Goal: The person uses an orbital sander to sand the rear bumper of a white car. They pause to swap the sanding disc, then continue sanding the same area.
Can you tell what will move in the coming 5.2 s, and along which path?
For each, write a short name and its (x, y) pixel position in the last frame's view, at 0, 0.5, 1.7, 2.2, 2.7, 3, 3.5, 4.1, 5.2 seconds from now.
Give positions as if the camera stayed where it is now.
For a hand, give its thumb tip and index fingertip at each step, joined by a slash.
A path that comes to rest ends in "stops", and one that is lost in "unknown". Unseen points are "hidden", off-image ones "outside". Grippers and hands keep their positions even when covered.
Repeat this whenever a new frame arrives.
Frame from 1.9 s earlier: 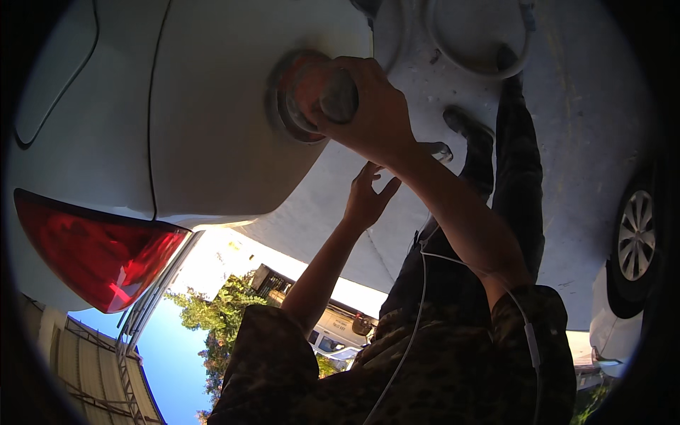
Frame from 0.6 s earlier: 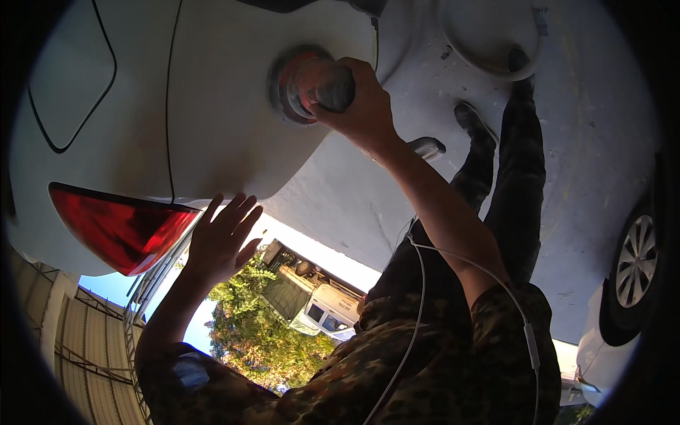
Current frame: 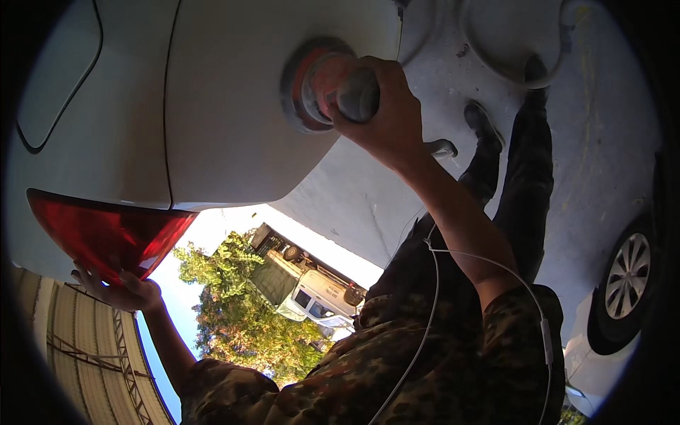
orange and grey orbital sander: (331, 86) (336, 74) (303, 138) (301, 132) (318, 108) (351, 60) (326, 75) (329, 69) (388, 46)
right hand: (334, 113)/(353, 64) (337, 104)/(358, 58) (314, 166)/(323, 115) (313, 158)/(324, 106) (323, 137)/(340, 85) (347, 85)/(376, 42) (328, 103)/(358, 54) (331, 95)/(362, 49) (383, 41)/(403, 32)

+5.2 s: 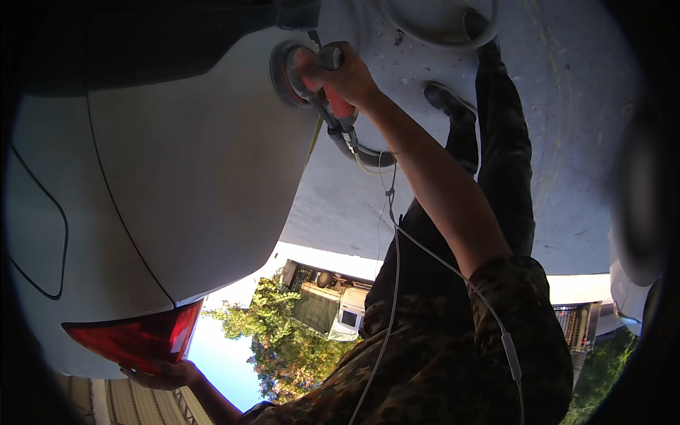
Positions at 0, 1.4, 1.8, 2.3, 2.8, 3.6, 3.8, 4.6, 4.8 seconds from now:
orange and grey orbital sander: (311, 76) (329, 99) (337, 99) (399, 86) (401, 71) (393, 71) (340, 94) (303, 89) (323, 89)
right hand: (302, 76)/(322, 54) (325, 94)/(337, 78) (336, 97)/(347, 79) (397, 78)/(405, 73) (400, 64)/(415, 59) (390, 70)/(407, 61) (338, 93)/(358, 76) (299, 92)/(322, 72) (314, 86)/(338, 77)

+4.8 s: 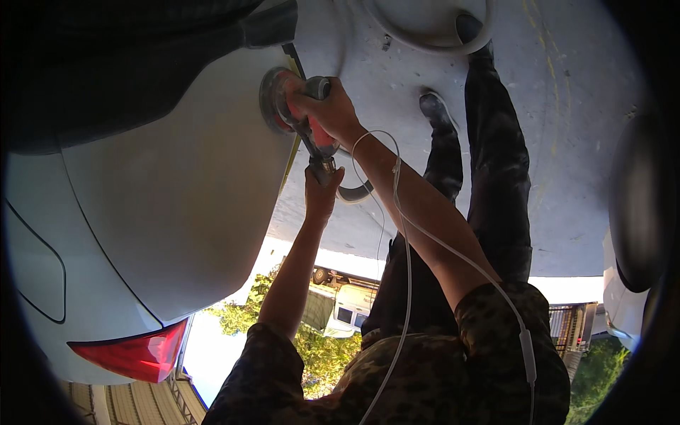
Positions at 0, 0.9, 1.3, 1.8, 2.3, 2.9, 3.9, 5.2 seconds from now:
orange and grey orbital sander: (299, 103) (272, 128) (294, 104) (284, 99) (244, 175) (281, 153) (293, 160) (301, 179)
left hand: (342, 170)/(324, 163) (341, 178)/(320, 172) (345, 176)/(329, 171) (342, 170)/(326, 165) (340, 192)/(326, 181) (347, 202)/(325, 191) (349, 212)/(333, 206) (354, 208)/(338, 203)
right hand: (288, 102)/(316, 89) (272, 143)/(296, 104) (283, 105)/(311, 89) (276, 104)/(306, 82) (255, 199)/(266, 144) (286, 166)/(305, 128) (289, 173)/(307, 140) (300, 191)/(319, 154)

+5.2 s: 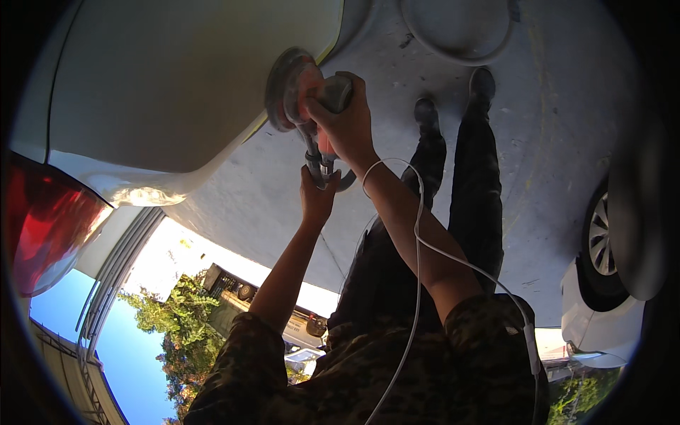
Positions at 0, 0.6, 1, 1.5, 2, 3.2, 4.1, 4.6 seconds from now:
orange and grey orbital sander: (310, 96) (399, 81) (414, 73) (400, 69) (379, 69) (377, 40) (352, 109) (385, 114)
left hand: (339, 173)/(319, 167) (346, 161)/(342, 125) (253, 121)/(268, 75) (292, 191)/(295, 165) (329, 213)/(329, 194) (333, 212)/(332, 193) (322, 282)/(327, 287) (320, 273)/(325, 280)
right hand: (307, 105)/(337, 79) (406, 74)/(418, 68) (412, 73)/(439, 68) (403, 69)/(415, 59) (380, 70)/(392, 55) (375, 43)/(388, 29) (346, 121)/(380, 83) (379, 125)/(415, 89)

